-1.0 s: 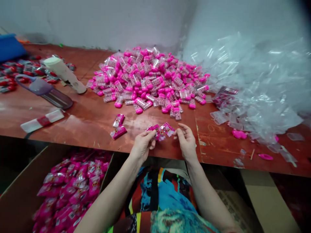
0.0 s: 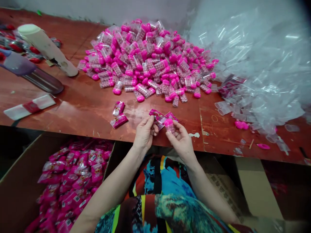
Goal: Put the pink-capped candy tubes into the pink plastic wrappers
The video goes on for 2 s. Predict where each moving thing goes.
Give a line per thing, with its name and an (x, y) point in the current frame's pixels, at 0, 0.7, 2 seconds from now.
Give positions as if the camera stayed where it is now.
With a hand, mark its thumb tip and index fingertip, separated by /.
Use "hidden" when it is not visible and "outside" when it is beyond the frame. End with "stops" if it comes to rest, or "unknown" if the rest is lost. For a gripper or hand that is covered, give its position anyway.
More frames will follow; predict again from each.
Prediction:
left hand: (157, 115)/(155, 121) (164, 121)/(162, 123) (168, 122)/(165, 130)

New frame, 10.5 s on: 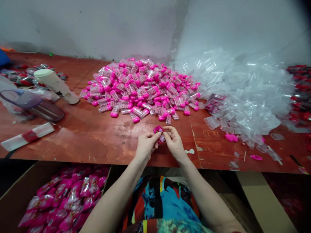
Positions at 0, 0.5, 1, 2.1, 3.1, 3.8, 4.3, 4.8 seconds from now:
pink plastic wrapper: (159, 133) (154, 128) (155, 131) (166, 129) (176, 139) (181, 136) (200, 138) (183, 134)
pink-capped candy tube: (168, 118) (169, 120) (174, 133) (171, 147) (168, 161) hidden hidden hidden
left hand: (163, 131)/(158, 141) (158, 125)/(153, 131) (155, 130)/(152, 134) (170, 125)/(164, 133) (176, 134)/(172, 141) (183, 135)/(181, 139) (200, 142)/(202, 148) (184, 131)/(179, 138)
right hand: (162, 133)/(162, 130) (167, 122)/(171, 116) (176, 136)/(175, 131) (168, 150)/(168, 144) (166, 163)/(166, 158) (173, 158)/(175, 158) (162, 137)/(164, 131) unknown

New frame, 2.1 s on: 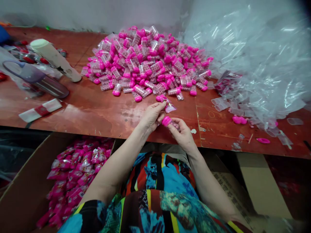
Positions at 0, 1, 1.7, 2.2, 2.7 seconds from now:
pink plastic wrapper: (166, 104) (176, 115) (182, 110) (202, 114) (184, 110)
pink-capped candy tube: (170, 123) (166, 135) hidden hidden hidden
left hand: (171, 100)/(164, 108) (177, 110)/(172, 117) (184, 110)/(181, 114) (202, 118)/(203, 124) (185, 107)/(180, 115)
right hand: (167, 126)/(168, 121) (164, 137)/(165, 134) (172, 135)/(174, 135) (163, 114)/(165, 110) unknown

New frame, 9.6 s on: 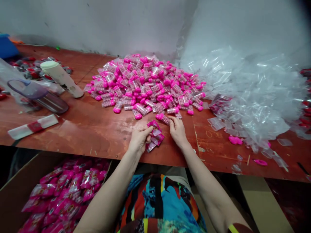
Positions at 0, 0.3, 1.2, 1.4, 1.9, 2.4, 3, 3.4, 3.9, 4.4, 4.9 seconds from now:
small stack of pink wrappers: (155, 140) (155, 140) (155, 140) (155, 140) (155, 140) (155, 140) (155, 140) (155, 140) (151, 135) (158, 144) (161, 148)
pink plastic wrapper: (154, 126) (149, 124) (156, 127) (158, 129) (163, 130) (165, 133) (160, 138) (130, 136) (127, 136) stops
pink-capped candy tube: (163, 118) (162, 118) (165, 142) (167, 140) (168, 140) (169, 142) (161, 140) (130, 136) (127, 136) stops
pink-capped candy tube: (178, 115) (178, 115) (178, 115) (178, 115) (178, 115) (178, 115) (178, 115) (178, 115) (177, 115) (180, 115) (192, 143)
left hand: (158, 126)/(151, 132) (151, 123)/(147, 126) (163, 131)/(160, 137) (167, 134)/(163, 141) (171, 137)/(167, 143) (174, 139)/(170, 145) (166, 145)/(164, 154) (132, 141)/(130, 148) (156, 142)/(159, 141) (166, 144)/(166, 144) (164, 142)/(165, 142)
right hand: (170, 121)/(166, 118) (166, 122)/(165, 119) (167, 142)/(167, 139) (167, 145)/(170, 137) (170, 145)/(172, 137) (172, 143)/(175, 135) (174, 143)/(171, 139) (181, 121)/(177, 120) (178, 121)/(174, 119) (180, 120)/(179, 114) (186, 143)/(190, 139)

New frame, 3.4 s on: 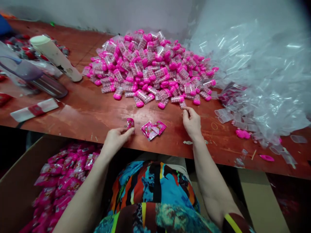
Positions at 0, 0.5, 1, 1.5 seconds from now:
small stack of pink wrappers: (152, 130) (151, 124) (157, 132) (159, 135)
pink-capped candy tube: (183, 104) (182, 104) (185, 105) (195, 135)
left hand: (132, 129)/(130, 136) (157, 132)/(160, 130) (167, 134)/(167, 134) (165, 131)/(166, 131)
right hand: (185, 111)/(181, 109) (182, 110)/(177, 108) (184, 109)/(184, 103) (188, 134)/(193, 130)

